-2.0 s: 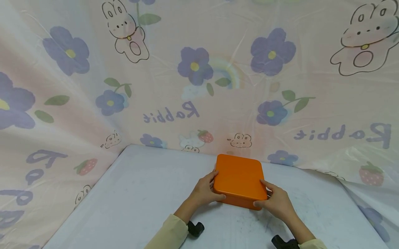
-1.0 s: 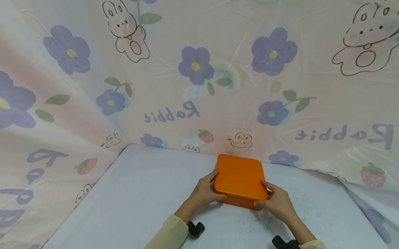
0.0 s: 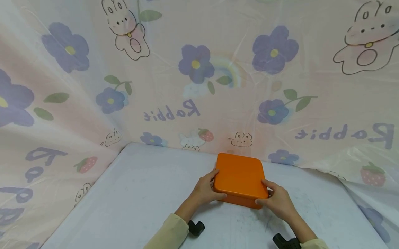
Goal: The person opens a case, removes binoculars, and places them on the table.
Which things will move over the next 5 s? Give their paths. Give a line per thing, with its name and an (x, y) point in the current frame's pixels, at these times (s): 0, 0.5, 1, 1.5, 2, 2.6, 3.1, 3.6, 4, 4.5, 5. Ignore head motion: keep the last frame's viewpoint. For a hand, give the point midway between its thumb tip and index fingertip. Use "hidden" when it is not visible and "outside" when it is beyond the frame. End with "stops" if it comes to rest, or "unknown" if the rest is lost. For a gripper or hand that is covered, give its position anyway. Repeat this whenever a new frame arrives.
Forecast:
orange square lid: (241, 175) (241, 174) (241, 172) (241, 173) (239, 168) (234, 164) (228, 161) (219, 157) (213, 156) (204, 154) (195, 154)
right hand: (261, 192) (261, 191) (261, 189) (261, 188) (259, 183) (255, 178) (250, 174) (242, 169) (235, 168) (225, 165) (217, 164)

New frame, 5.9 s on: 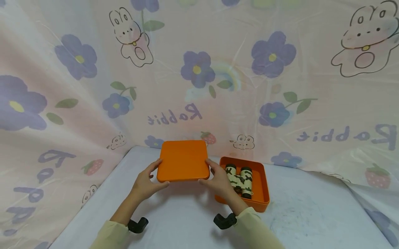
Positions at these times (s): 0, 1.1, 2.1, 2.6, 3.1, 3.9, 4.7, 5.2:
orange square lid: (183, 160) (176, 171) (176, 177) (176, 179) stops
left hand: (167, 171) (160, 181) (160, 188) (160, 189) (159, 191) (159, 193) (167, 181) (187, 175)
right hand: (204, 170) (195, 180) (194, 187) (194, 188) (193, 190) (192, 192) (199, 178) (221, 170)

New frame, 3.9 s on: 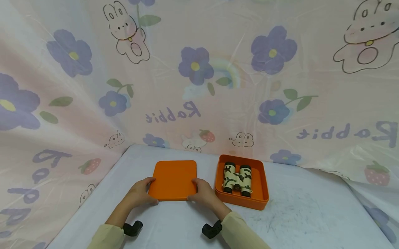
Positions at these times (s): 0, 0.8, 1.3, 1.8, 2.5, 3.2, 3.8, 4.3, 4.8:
left hand: (158, 192) (166, 180) (186, 174) (203, 172) (218, 178) (224, 181) stops
right hand: (191, 190) (198, 177) (220, 169) (234, 170) (240, 179) (239, 182) (239, 183) (240, 179) (244, 176)

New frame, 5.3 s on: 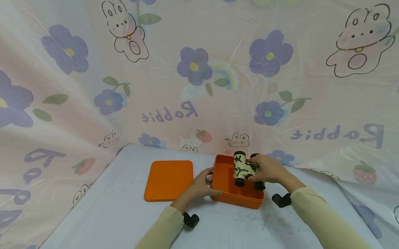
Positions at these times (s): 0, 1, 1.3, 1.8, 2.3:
camouflage binoculars: (247, 170) (270, 168) (277, 173) (282, 180) (282, 187)
right hand: (250, 172) (273, 171) (280, 174) (286, 182) (286, 190)

